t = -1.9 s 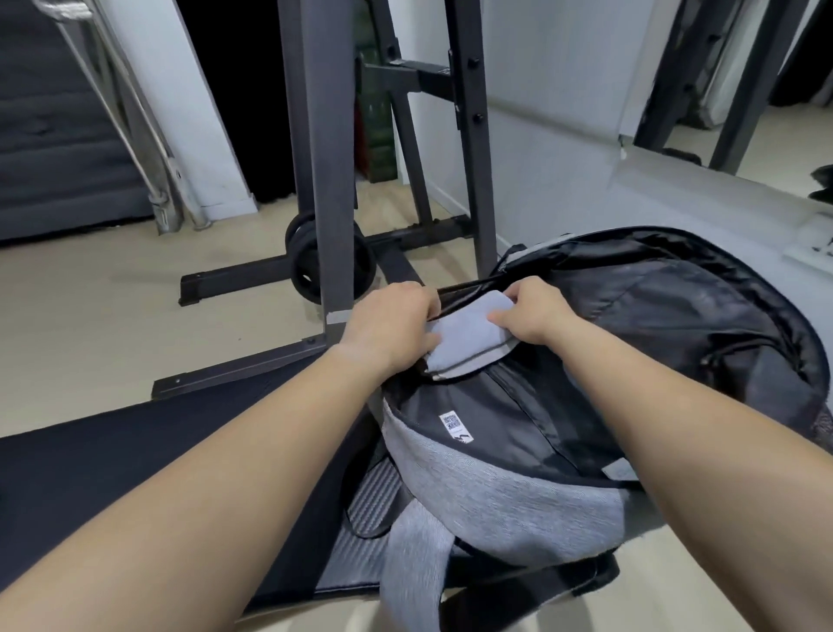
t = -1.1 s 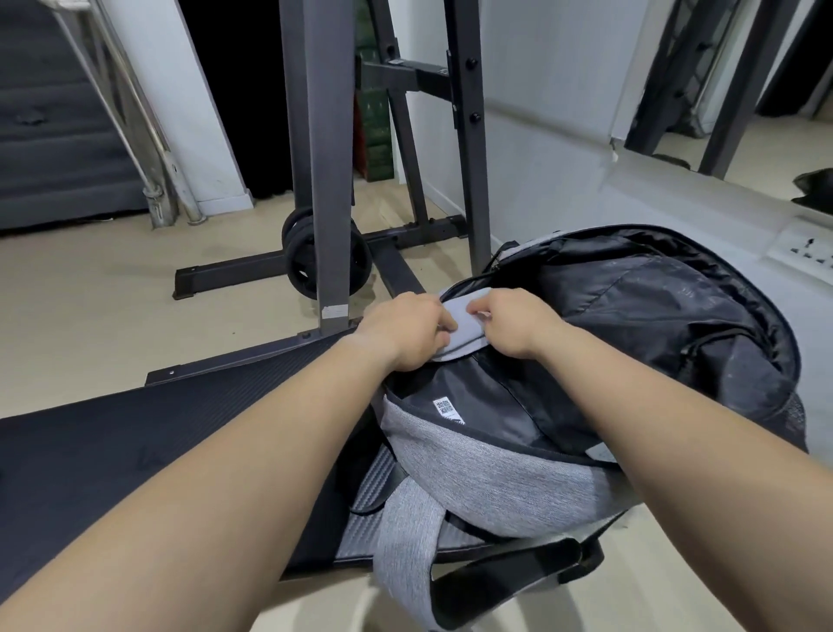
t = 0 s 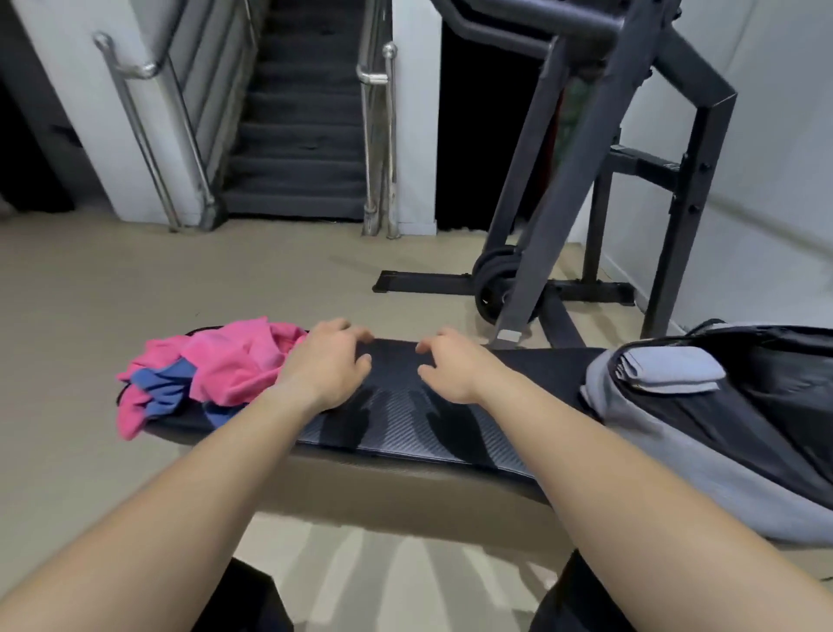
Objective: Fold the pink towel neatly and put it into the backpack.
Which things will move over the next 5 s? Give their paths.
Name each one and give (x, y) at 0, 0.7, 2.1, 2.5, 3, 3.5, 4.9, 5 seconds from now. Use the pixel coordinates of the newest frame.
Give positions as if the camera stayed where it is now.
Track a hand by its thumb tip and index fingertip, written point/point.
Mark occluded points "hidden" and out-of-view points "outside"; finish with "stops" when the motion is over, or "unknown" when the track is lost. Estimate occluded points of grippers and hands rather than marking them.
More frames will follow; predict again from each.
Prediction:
pink towel: (247, 360) (280, 387) (436, 423) (425, 433) (415, 436) (444, 388) (467, 377) (462, 373)
left hand: (365, 353)/(369, 337) (254, 370)/(257, 360) (408, 425)/(406, 416) (398, 425)/(401, 416) (385, 387)/(376, 392) (379, 363)/(368, 381) (416, 293)/(421, 302) (397, 280)/(402, 287)
right hand: (421, 364)/(419, 346) (261, 371)/(277, 371) (469, 410)/(443, 402) (456, 417)/(442, 394) (438, 399)/(447, 405) (491, 272)/(502, 277) (502, 360)/(507, 356) (512, 373)/(521, 365)

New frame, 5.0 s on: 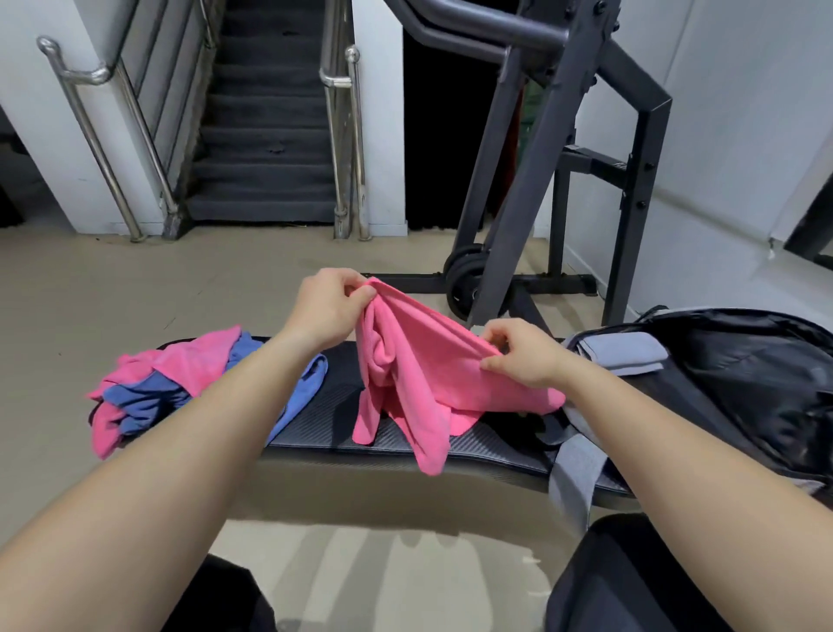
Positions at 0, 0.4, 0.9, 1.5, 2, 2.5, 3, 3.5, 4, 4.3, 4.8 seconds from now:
pink towel: (433, 369) (406, 360) (411, 396) (416, 403) (419, 406) (425, 401) (471, 393) (450, 399) (433, 379) (414, 368) (401, 317)
left hand: (367, 286)/(372, 292) (310, 283)/(311, 289) (360, 346)/(352, 336) (403, 387)/(411, 375) (422, 374)/(415, 374) (413, 381)/(413, 383) (432, 404)/(428, 416) (414, 405)/(410, 399) (346, 386)/(351, 377) (341, 350)/(332, 343) (280, 223)/(286, 221)
right hand: (478, 366)/(485, 359) (500, 358)/(506, 353) (478, 352)/(489, 362) (418, 369)/(407, 367) (420, 383)/(419, 380) (438, 365)/(435, 369) (440, 274)/(435, 280) (432, 278)/(427, 283) (498, 279)/(492, 283) (506, 274)/(499, 280) (550, 226)/(535, 231)

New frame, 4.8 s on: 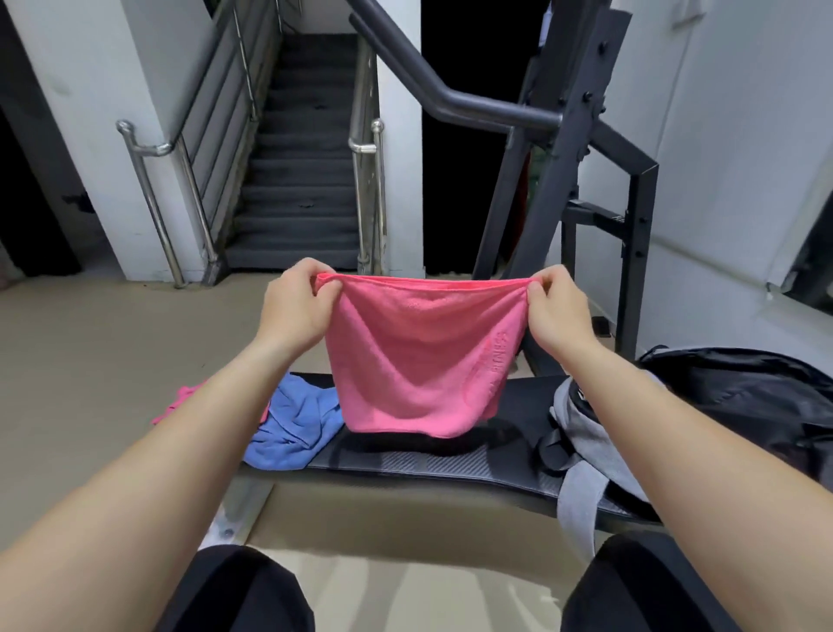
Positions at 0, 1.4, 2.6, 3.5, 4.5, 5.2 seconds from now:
pink towel: (423, 352) (431, 420) (433, 439) stops
left hand: (332, 280)/(336, 278) (368, 359)/(368, 361) (361, 467)/(354, 460) (349, 462)/(349, 452) (355, 453)/(347, 465) (422, 438)/(410, 411)
right hand: (541, 280)/(531, 283) (493, 363)/(483, 368) (499, 450)/(495, 436) (409, 444)/(403, 442) (384, 471)/(390, 450) (435, 433)/(443, 405)

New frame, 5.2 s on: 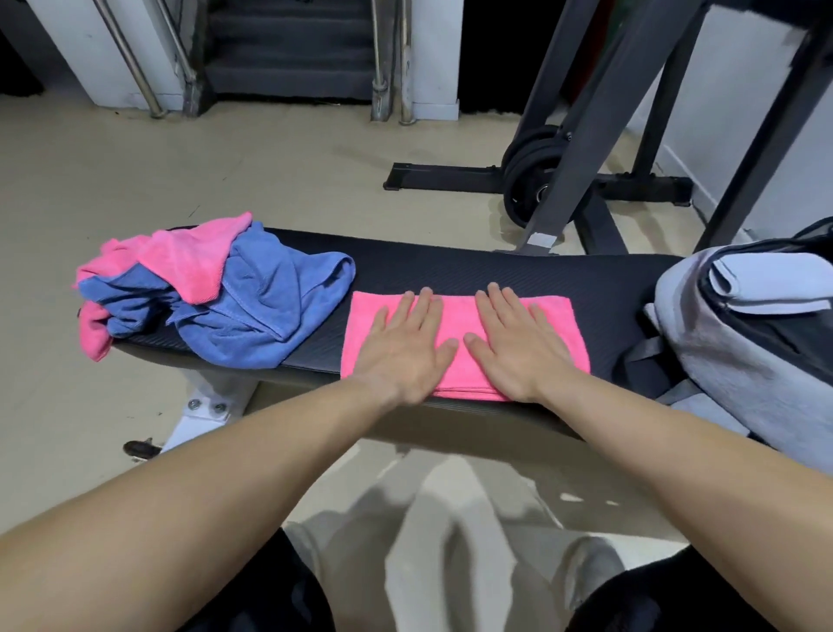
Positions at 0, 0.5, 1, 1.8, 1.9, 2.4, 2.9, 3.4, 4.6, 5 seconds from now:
pink towel: (463, 345) (457, 344) (453, 344) (465, 323) (475, 327) (491, 334) (476, 327) (463, 343) stops
left hand: (450, 337)/(433, 295) (378, 313)/(393, 288) (364, 318)/(371, 293) (462, 261)/(465, 230) (485, 275)/(492, 241) (517, 284)/(522, 273) (464, 319)/(462, 285) (425, 309)/(416, 291) (460, 326)/(445, 289) (462, 322)/(453, 286)
right hand: (469, 331)/(483, 289) (502, 333)/(504, 289) (462, 366)/(457, 312) (508, 320)/(504, 294) (520, 339)/(518, 303) (550, 304)/(536, 294) (486, 330)/(491, 286) (478, 337)/(505, 313) (475, 329)/(475, 288) (471, 321)/(472, 281)

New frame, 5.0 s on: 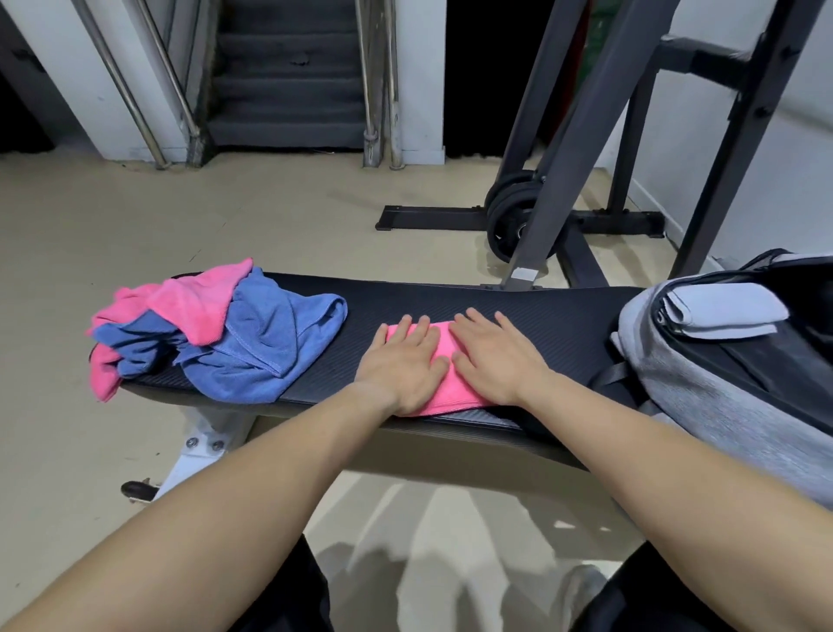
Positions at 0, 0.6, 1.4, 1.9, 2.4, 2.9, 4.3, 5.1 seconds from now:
pink towel: (445, 367) (444, 367) (435, 345) (435, 363) (434, 375) (443, 375) (436, 379) (769, 291)
left hand: (443, 354)/(434, 322) (400, 351)/(393, 316) (395, 328)/(393, 312) (388, 358)/(397, 349) (408, 397)/(399, 390) (430, 340)/(427, 347) (428, 374)/(412, 353) (699, 271)/(689, 242)
right hand: (451, 353)/(451, 316) (465, 351)/(470, 300) (468, 324)/(469, 310) (483, 352)/(476, 347) (453, 348)/(485, 377) (427, 370)/(462, 361) (448, 377)/(459, 356) (774, 299)/(787, 277)

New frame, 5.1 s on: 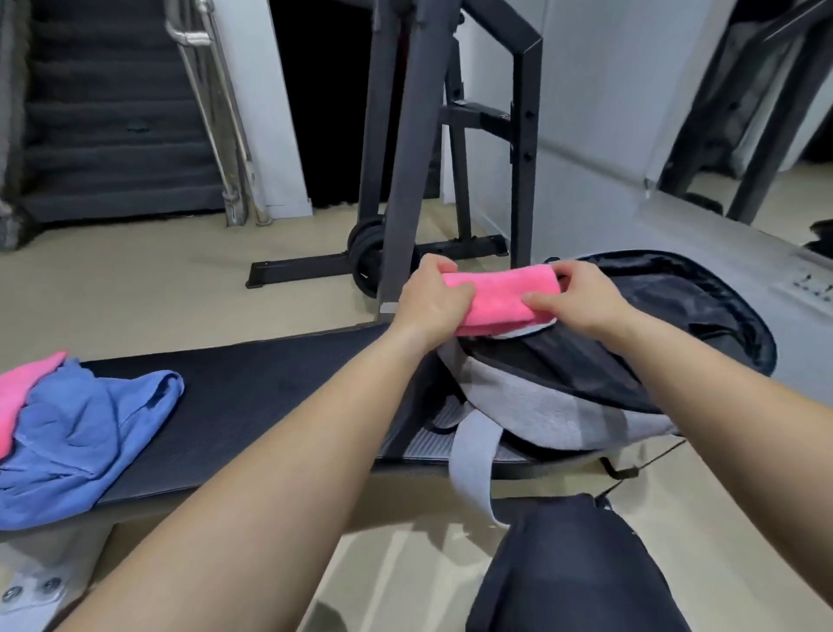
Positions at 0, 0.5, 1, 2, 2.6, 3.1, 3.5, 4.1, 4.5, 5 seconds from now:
pink towel: (502, 298) (545, 348) (531, 347) (543, 339) stops
pink towel: (23, 391) (23, 391) (23, 391) (23, 391) (23, 391) outside outside (18, 260) (172, 392) (128, 430)
left hand: (462, 291)/(456, 269) (523, 348)/(521, 332) (513, 333)/(513, 321) (319, 336)/(317, 308) (31, 450)/(20, 418) outside outside outside (191, 322)/(190, 310) (237, 418)/(247, 383)
right hand: (522, 301)/(532, 283) (565, 342)/(575, 336) (544, 329)/(545, 287) (382, 320)/(382, 285) (107, 436)/(113, 396) (17, 420)/outside outside outside (238, 304)/(234, 313) (323, 413)/(303, 369)

